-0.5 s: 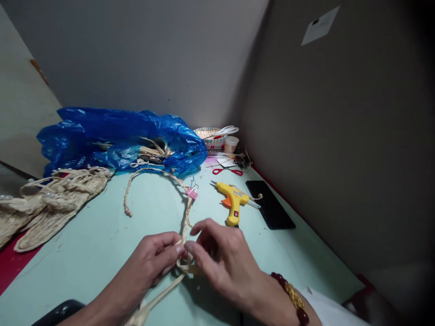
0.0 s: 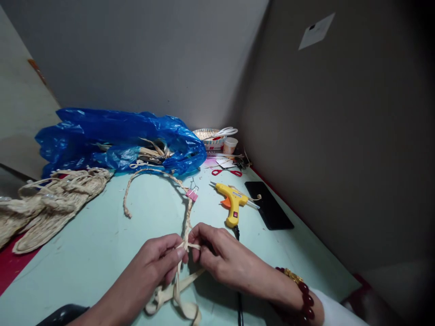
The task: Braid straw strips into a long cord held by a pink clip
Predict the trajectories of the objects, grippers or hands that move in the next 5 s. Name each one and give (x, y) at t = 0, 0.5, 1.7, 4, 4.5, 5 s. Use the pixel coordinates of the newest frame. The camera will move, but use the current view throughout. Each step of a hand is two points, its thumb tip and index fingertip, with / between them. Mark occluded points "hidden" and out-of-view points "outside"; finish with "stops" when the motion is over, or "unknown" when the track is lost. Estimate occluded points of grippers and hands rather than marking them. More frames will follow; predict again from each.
left hand: (194, 244)/(183, 266) (193, 244)/(185, 264) (189, 245)/(186, 255) unknown
right hand: (196, 251)/(190, 252) (191, 245)/(189, 248) (191, 247)/(189, 252) (196, 251)/(204, 264) (189, 253)/(190, 277) (190, 245)/(192, 276)

